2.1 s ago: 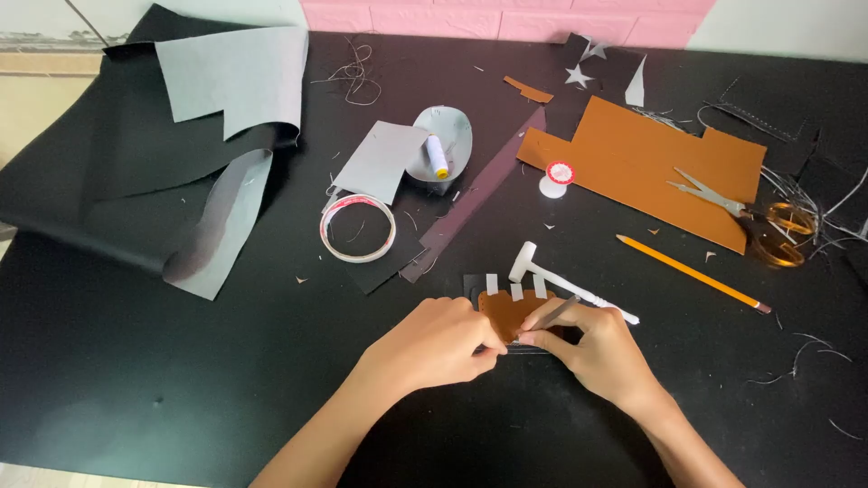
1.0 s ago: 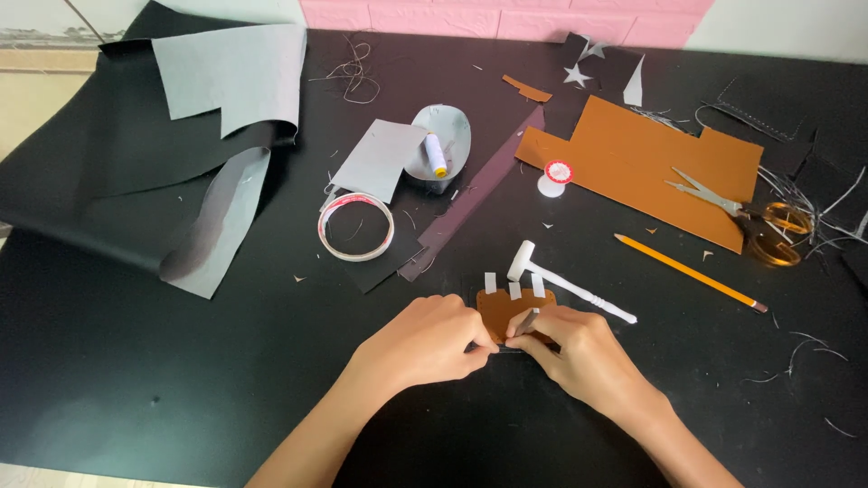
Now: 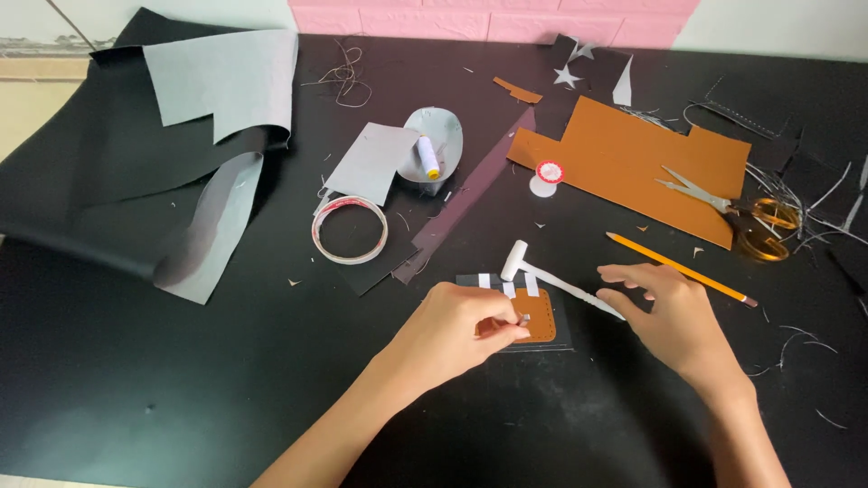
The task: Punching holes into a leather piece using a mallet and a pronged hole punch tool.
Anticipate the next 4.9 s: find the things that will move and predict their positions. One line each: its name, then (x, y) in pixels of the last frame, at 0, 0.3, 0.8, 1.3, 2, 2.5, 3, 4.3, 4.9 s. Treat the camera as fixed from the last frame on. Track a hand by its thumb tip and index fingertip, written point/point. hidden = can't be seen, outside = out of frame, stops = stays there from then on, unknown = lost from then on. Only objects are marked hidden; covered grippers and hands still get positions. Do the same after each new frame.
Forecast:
metal pronged hole punch: (523, 321) (524, 322) (525, 322) (512, 338) stops
left hand: (525, 337)/(504, 335) (523, 335)/(503, 335) (523, 337)/(507, 332) (518, 347)/(493, 349) (520, 350)/(502, 345) (516, 344)/(511, 348) (514, 347)/(512, 349) (514, 348)/(511, 352) (518, 355)/(497, 347)
right hand: (602, 297)/(598, 276) (596, 303)/(601, 290) (591, 312)/(605, 286) (557, 322)/(553, 283) (540, 328)/(542, 276) (546, 332)/(543, 286) (553, 320)/(547, 302) (537, 293)/(533, 296) (574, 310)/(536, 297)

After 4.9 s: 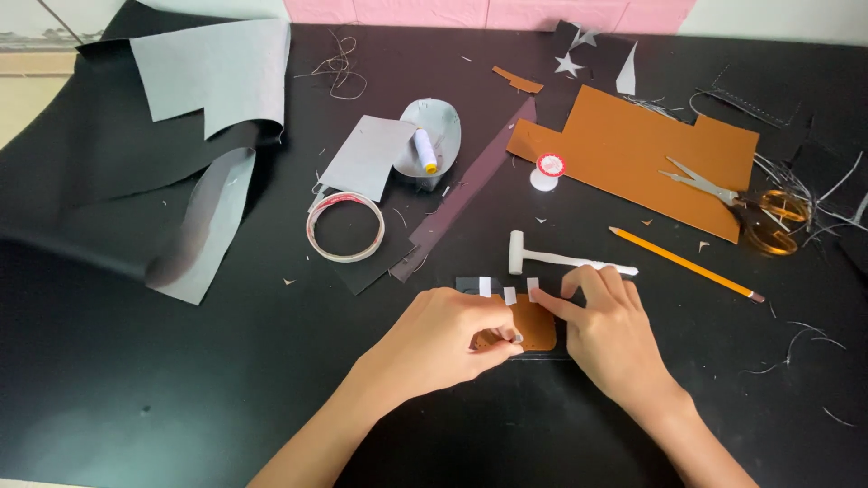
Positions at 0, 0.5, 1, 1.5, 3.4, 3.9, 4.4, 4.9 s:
white mallet: (555, 259) (553, 259) (604, 281) (684, 313) (776, 356) (599, 335) (559, 352) (562, 244)
metal pronged hole punch: (515, 338) (520, 336) (519, 331) (519, 330) (524, 335) (523, 339) (513, 316) (503, 293)
left hand: (516, 352)/(494, 344) (518, 344)/(500, 344) (518, 341)/(500, 339) (516, 344)/(502, 341) (519, 350)/(510, 345) (519, 347)/(509, 346) (519, 347)/(504, 346) (508, 300)/(504, 294)
right hand: (573, 304)/(535, 292) (596, 266)/(592, 269) (667, 352)/(638, 343) (769, 388)/(735, 367) (758, 407)/(731, 357) (728, 373)/(707, 363) (663, 401)/(654, 362) (602, 272)/(602, 266)

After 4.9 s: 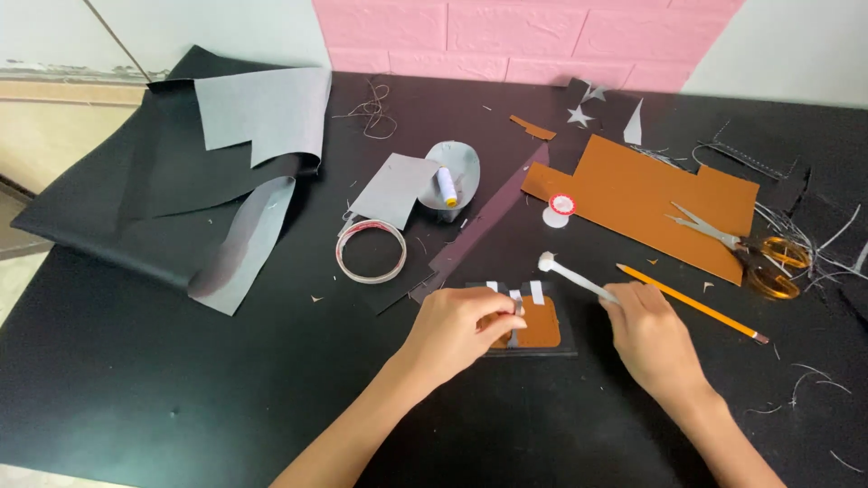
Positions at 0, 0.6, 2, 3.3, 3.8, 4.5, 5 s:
small brown leather piece taped to black backing: (526, 323) (508, 314) stops
left hand: (521, 324)/(517, 318) (503, 326)/(505, 319) (473, 351)/(478, 356) (488, 335)/(491, 330) (520, 333)/(520, 323) (509, 332)/(513, 321) (493, 342)/(489, 343)
right hand: (610, 305)/(610, 300) (508, 333)/(516, 336) (508, 329)/(509, 327) (498, 334)/(506, 340) (571, 313)/(570, 277) (513, 325)/(511, 315) (520, 317)/(520, 319)

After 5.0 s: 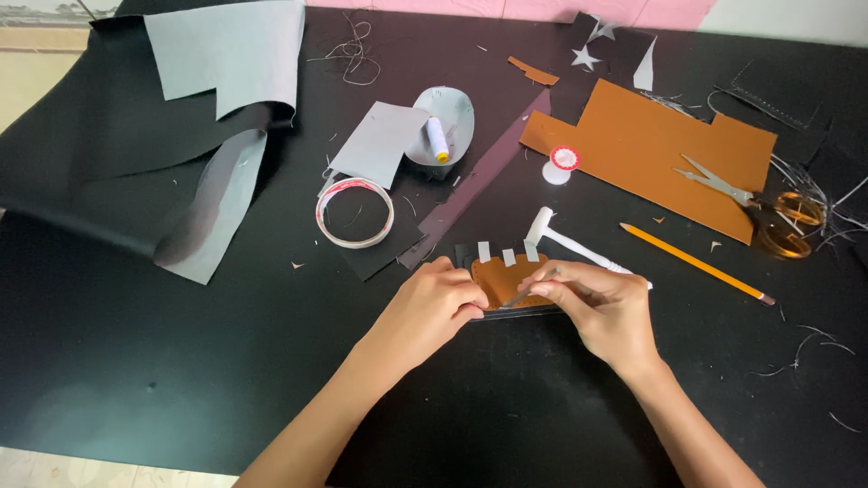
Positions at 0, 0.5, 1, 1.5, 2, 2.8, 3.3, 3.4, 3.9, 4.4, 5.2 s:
white mallet: (572, 245) (572, 245) (572, 245) (572, 245) (587, 227) (560, 293) (659, 264) (576, 283) (570, 280) (562, 279) (611, 262)
metal pronged hole punch: (522, 294) (518, 287) (512, 284) (519, 292) (510, 286) stops
left hand: (489, 307)/(484, 308) (488, 309)/(481, 311) (516, 305)/(514, 286) (516, 311)/(507, 305) (511, 306)/(500, 301) stops
right hand: (519, 282)/(519, 283) (509, 288)/(508, 289) (507, 294)/(504, 286) (602, 272)/(616, 229) (645, 281)/(631, 279) (678, 373)/(659, 341) (726, 359)/(707, 337) (676, 361)/(663, 348) (670, 356)/(653, 336) (671, 352)/(647, 320) (694, 358)/(673, 326)

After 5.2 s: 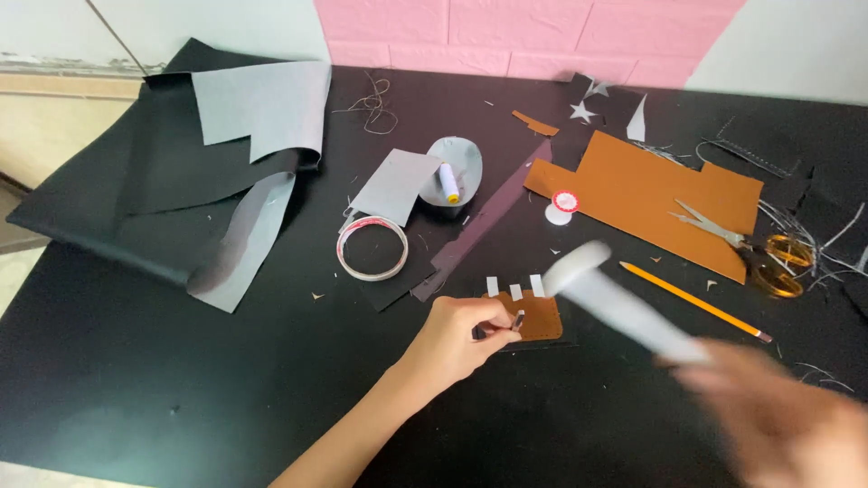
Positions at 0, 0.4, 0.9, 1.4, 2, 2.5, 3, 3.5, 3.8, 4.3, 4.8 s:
white mallet: (613, 298) (565, 321) (562, 323) (564, 322) (757, 267) (739, 282) (645, 302) (600, 281) (590, 276) stops
metal pronged hole punch: (518, 321) (519, 322) (517, 322) (518, 322) (517, 316) (516, 320) (518, 323) (518, 321) (514, 313) (530, 303) (531, 305)
left hand: (518, 336)/(507, 332) (518, 338)/(506, 335) (518, 338)/(504, 335) (519, 340)/(508, 334) (519, 338)/(507, 333) (518, 338)/(508, 333) (519, 339)/(507, 334) (514, 336)/(507, 326) (505, 316)/(509, 306) (477, 346)/(465, 369) (474, 344)/(457, 370)
right hand: (695, 390)/(674, 360) (684, 401)/(666, 364) (673, 399)/(663, 363) (664, 404)/(645, 381) (725, 391)/(704, 365) (710, 385)/(681, 357) (711, 385)/(685, 366) (623, 310)/(639, 295) (513, 338)/(506, 320) (515, 327)/(509, 322) (513, 327)/(509, 321)

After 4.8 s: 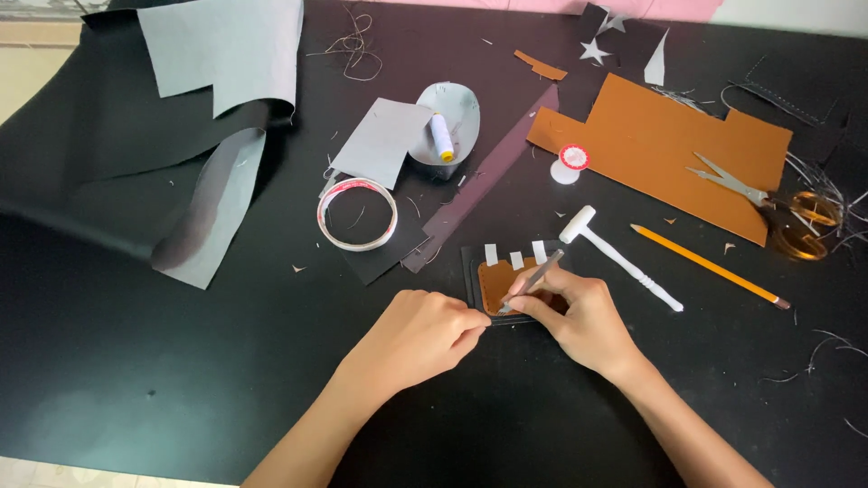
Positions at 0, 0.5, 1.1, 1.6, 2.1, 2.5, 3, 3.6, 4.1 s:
white mallet: (608, 249) (608, 249) (608, 249) (608, 249) (608, 249) (608, 249) (608, 249) (625, 244) (582, 284)
metal pronged hole punch: (534, 278) (528, 287) (516, 290) (511, 287) (526, 282) (522, 289) (527, 297) (513, 285) (510, 290)
left hand: (471, 321)/(453, 349) (474, 321)/(458, 347) (475, 322)/(466, 344) (509, 293)/(509, 275) (518, 295)/(524, 281) (506, 294)/(510, 272) (530, 304)/(529, 299) (515, 302)/(509, 292) (515, 302)/(510, 292)
right hand: (515, 302)/(511, 295) (511, 305)/(509, 300) (502, 308)/(502, 308) (501, 310)/(504, 315) (499, 309)/(507, 314) (501, 309)/(505, 315) (551, 294)/(554, 266) (670, 286)/(671, 292) (707, 354)/(688, 347)

